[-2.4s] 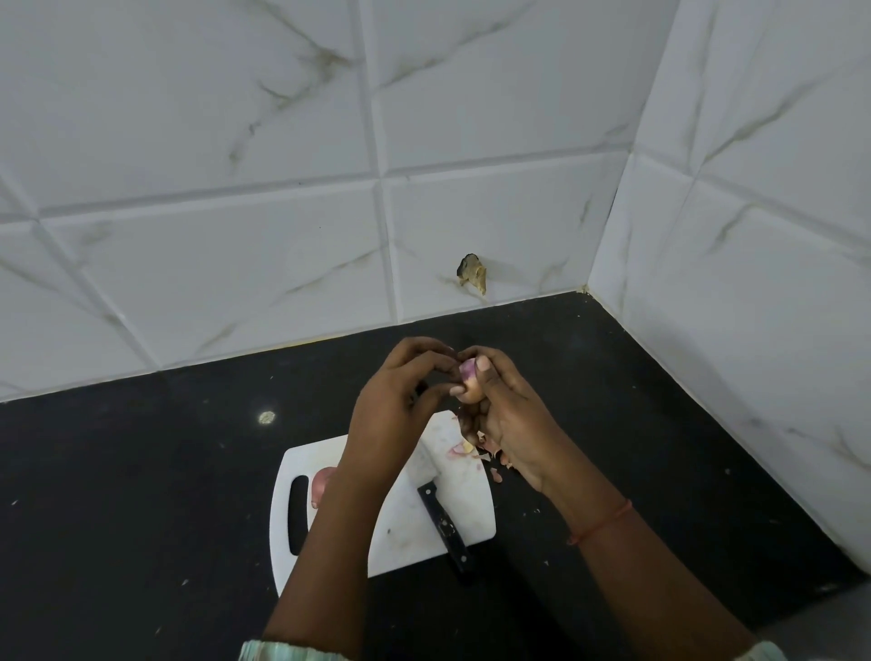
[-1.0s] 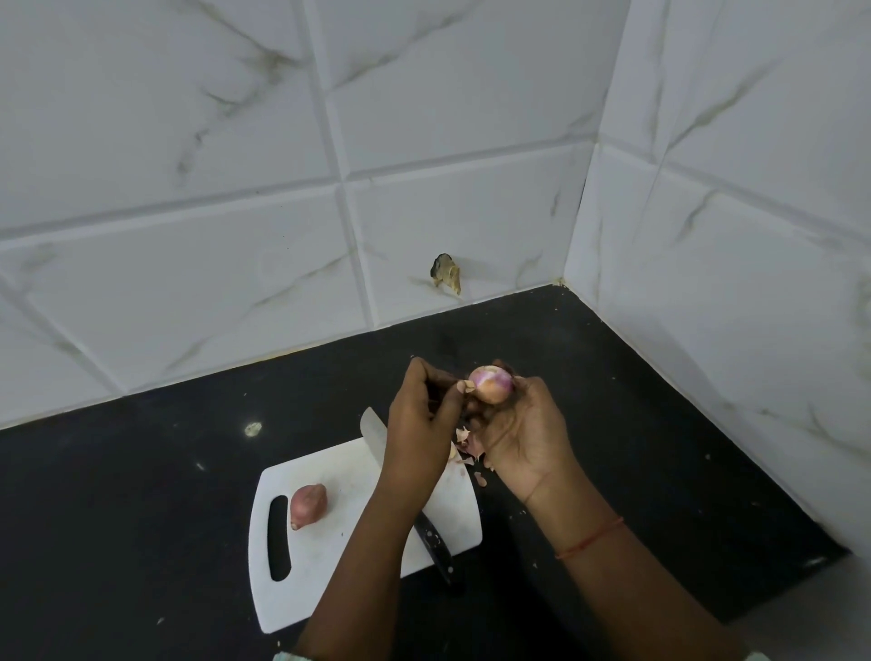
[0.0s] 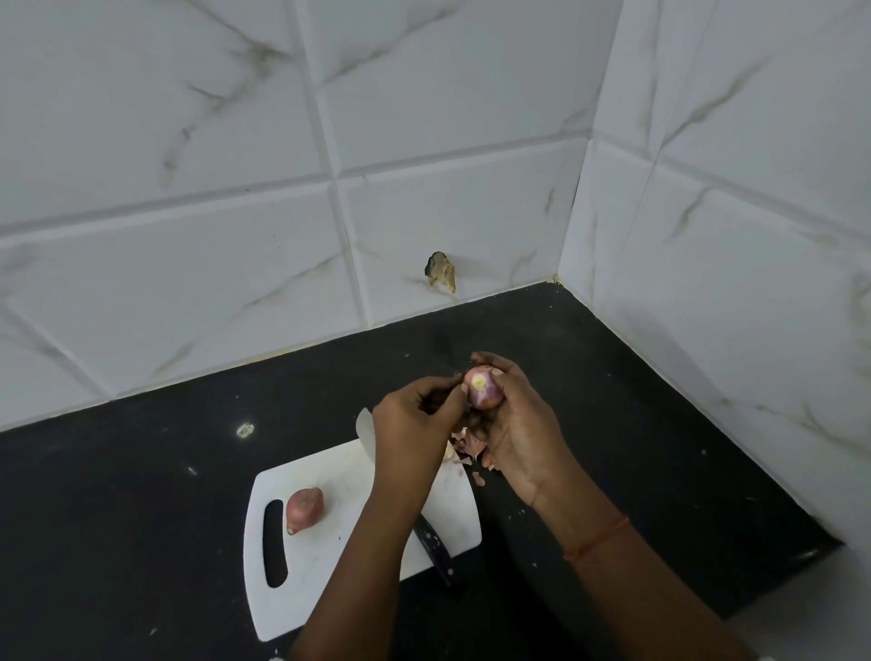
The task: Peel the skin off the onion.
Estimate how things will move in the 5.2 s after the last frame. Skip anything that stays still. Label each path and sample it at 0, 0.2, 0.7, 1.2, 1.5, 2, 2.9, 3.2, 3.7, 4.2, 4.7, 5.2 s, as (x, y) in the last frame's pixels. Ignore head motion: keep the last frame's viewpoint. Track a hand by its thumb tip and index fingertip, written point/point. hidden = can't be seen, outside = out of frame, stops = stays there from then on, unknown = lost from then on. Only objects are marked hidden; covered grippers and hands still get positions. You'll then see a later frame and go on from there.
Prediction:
small partly peeled red onion: (483, 387) (484, 387) (483, 389) (483, 386) (481, 387) (504, 380) (497, 382) (497, 383) (497, 383) (521, 372) (496, 378) (460, 381)
left hand: (461, 390)/(463, 376) (465, 391)/(461, 374) (458, 394)/(463, 377) (464, 393)/(466, 381) (467, 392)/(462, 388) (449, 389)/(446, 394) (474, 389)/(481, 386) (466, 395)/(480, 387) (472, 383)/(478, 400) (455, 381)/(460, 398) (467, 374)/(466, 356) (475, 404)/(452, 350)
right hand: (491, 376)/(471, 358) (489, 376)/(468, 359) (490, 382)/(469, 362) (488, 379)/(471, 360) (488, 378)/(472, 359) (503, 369)/(487, 353) (506, 369)/(489, 354) (507, 371)/(490, 357) (500, 372)/(492, 353) (535, 360)/(503, 363) (523, 349)/(487, 371) (487, 389)/(490, 351)

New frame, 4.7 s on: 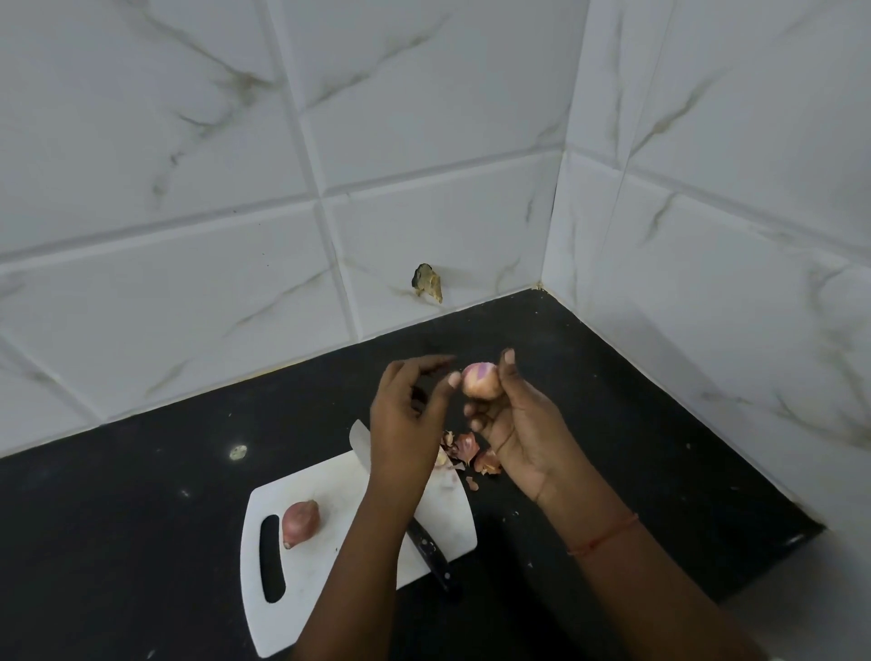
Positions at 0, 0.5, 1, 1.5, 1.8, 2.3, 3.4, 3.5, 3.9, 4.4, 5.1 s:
small partly peeled red onion: (482, 382) (447, 386) (444, 391) (456, 396) (460, 401) (442, 401) (445, 401) (447, 401) (445, 397) (412, 408) (403, 404)
left hand: (453, 379)/(452, 362) (462, 407)/(438, 356) (448, 392)/(441, 358) (444, 387)/(456, 369) (448, 390)/(457, 381) (427, 394)/(437, 387) (425, 386)/(446, 388) (427, 387)/(447, 389) (437, 390)/(453, 378) (382, 368)/(415, 384) (385, 378)/(415, 378)
right hand: (506, 352)/(473, 375) (473, 392)/(475, 355) (458, 397)/(475, 362) (473, 392)/(472, 368) (483, 396)/(481, 373) (490, 401)/(491, 381) (457, 407)/(459, 375) (459, 408)/(461, 377) (450, 403)/(455, 377) (418, 425)/(415, 397) (411, 393)/(410, 382)

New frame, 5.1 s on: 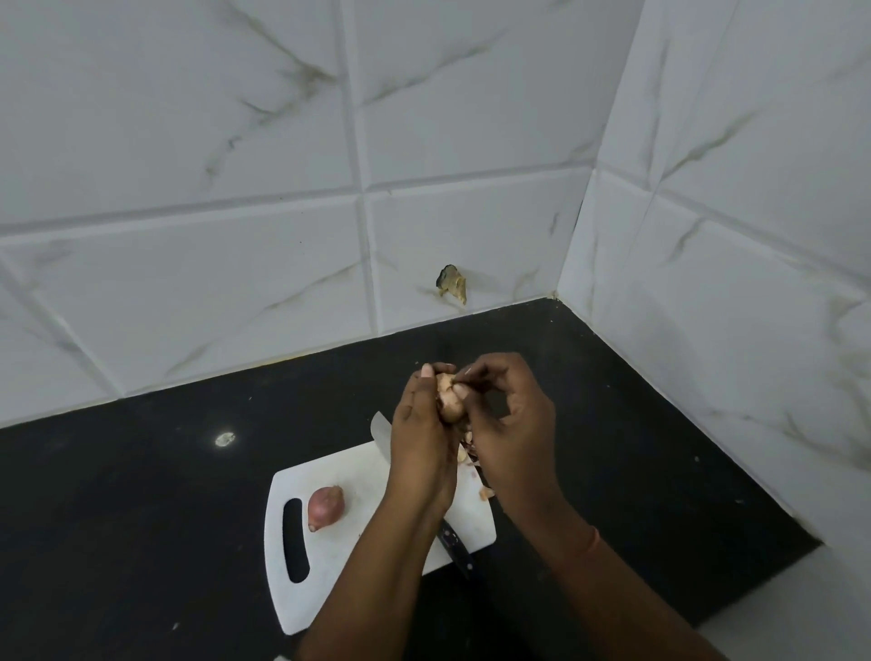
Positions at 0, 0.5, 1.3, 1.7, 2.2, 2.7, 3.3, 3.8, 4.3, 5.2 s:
small partly peeled red onion: (449, 397) (452, 414) (453, 396) (452, 397) (446, 393) (449, 392) (454, 401) (450, 395) (464, 397) (447, 388)
left hand: (433, 371)/(461, 373) (446, 397)/(456, 373) (445, 398)/(455, 374) (453, 395)/(446, 375) (434, 389)/(455, 382) (445, 389)/(449, 376) (442, 390)/(464, 397) (457, 400)/(453, 367) (478, 419)/(443, 371) (450, 399)/(448, 365)
right hand: (462, 387)/(467, 376) (466, 403)/(459, 376) (465, 404)/(469, 372) (478, 394)/(477, 385) (500, 384)/(509, 376) (466, 398)/(471, 390) (498, 390)/(502, 382) (465, 401)/(457, 368) (485, 375)/(476, 368) (473, 394)/(473, 374)

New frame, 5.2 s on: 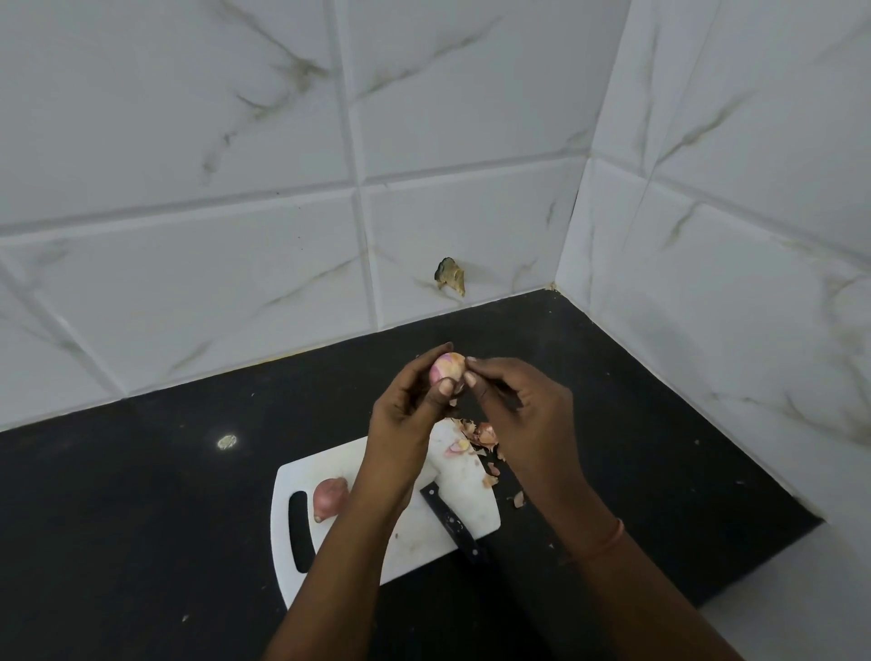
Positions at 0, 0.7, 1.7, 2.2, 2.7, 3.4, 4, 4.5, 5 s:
small partly peeled red onion: (448, 373) (447, 374) (448, 383) (450, 384) (443, 382) (448, 387) (437, 384) (439, 390) (441, 390)
left hand: (452, 384)/(449, 351) (439, 382)/(439, 360) (431, 371)/(453, 368) (431, 373)/(455, 369) (429, 368)/(448, 363) (431, 373)/(449, 369) (406, 367)/(431, 382) (413, 390)/(442, 371) (455, 379)/(450, 368)
right hand: (474, 378)/(474, 359) (463, 383)/(456, 341) (455, 394)/(460, 351) (461, 397)/(460, 364) (459, 383)/(472, 355) (471, 379)/(461, 354) (479, 384)/(474, 369) (453, 377)/(459, 367) (466, 379)/(462, 372)

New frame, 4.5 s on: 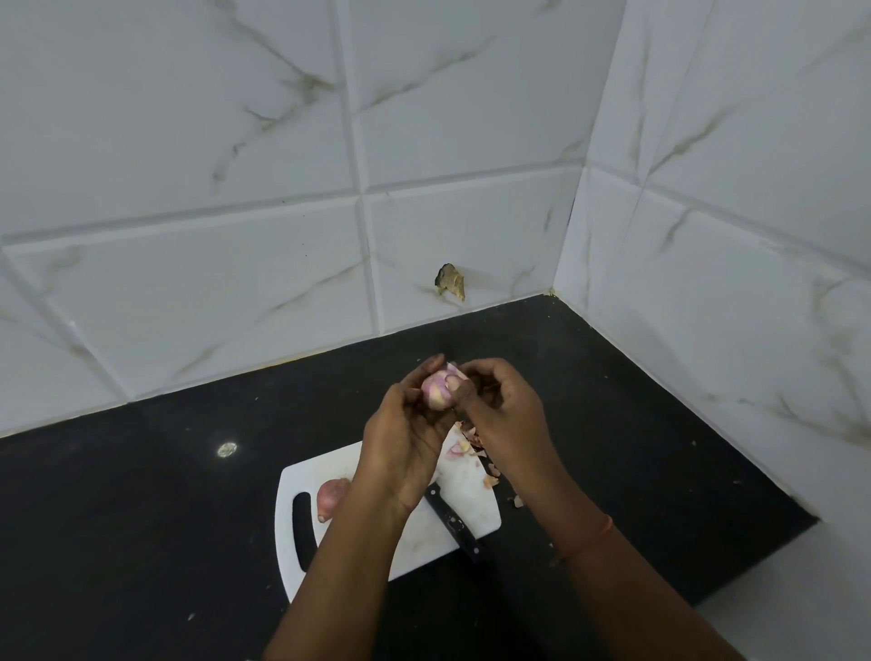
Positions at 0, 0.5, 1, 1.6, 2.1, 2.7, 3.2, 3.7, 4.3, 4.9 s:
left hand: (415, 390)/(443, 371) (456, 378)/(451, 369) (444, 391)/(455, 373) (418, 381)/(438, 369) (431, 379)/(437, 364) (439, 383)/(438, 366) (440, 385)/(428, 365) (436, 381)/(426, 364) (431, 384)/(423, 366) (413, 383)/(434, 370)
right hand: (454, 377)/(460, 367) (467, 379)/(462, 372) (475, 373)/(468, 367) (490, 365)/(482, 360) (455, 380)/(457, 366) (466, 378)/(466, 370) (458, 377)/(460, 375) (454, 379)/(454, 366) (450, 382)/(453, 372) (440, 382)/(446, 371)

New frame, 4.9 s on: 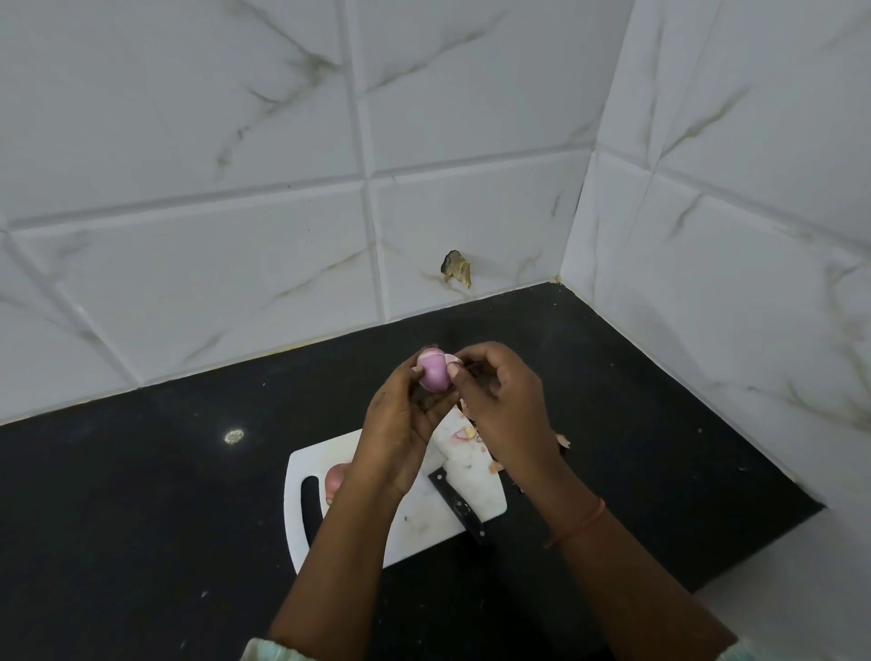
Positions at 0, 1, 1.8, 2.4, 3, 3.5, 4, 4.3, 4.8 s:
left hand: (421, 369)/(442, 356) (420, 369)/(444, 356) (422, 367)/(449, 353) (420, 367)/(441, 356) (417, 368)/(444, 353) (422, 361)/(428, 351) (398, 369)/(429, 345) (420, 360)/(439, 341) (424, 362)/(447, 342)
right hand: (448, 366)/(453, 356) (451, 374)/(454, 359) (452, 368)/(459, 365) (444, 376)/(448, 366) (467, 360)/(462, 355) (460, 364)/(456, 360) (480, 366)/(475, 335) (436, 374)/(445, 361) (443, 367)/(451, 356)

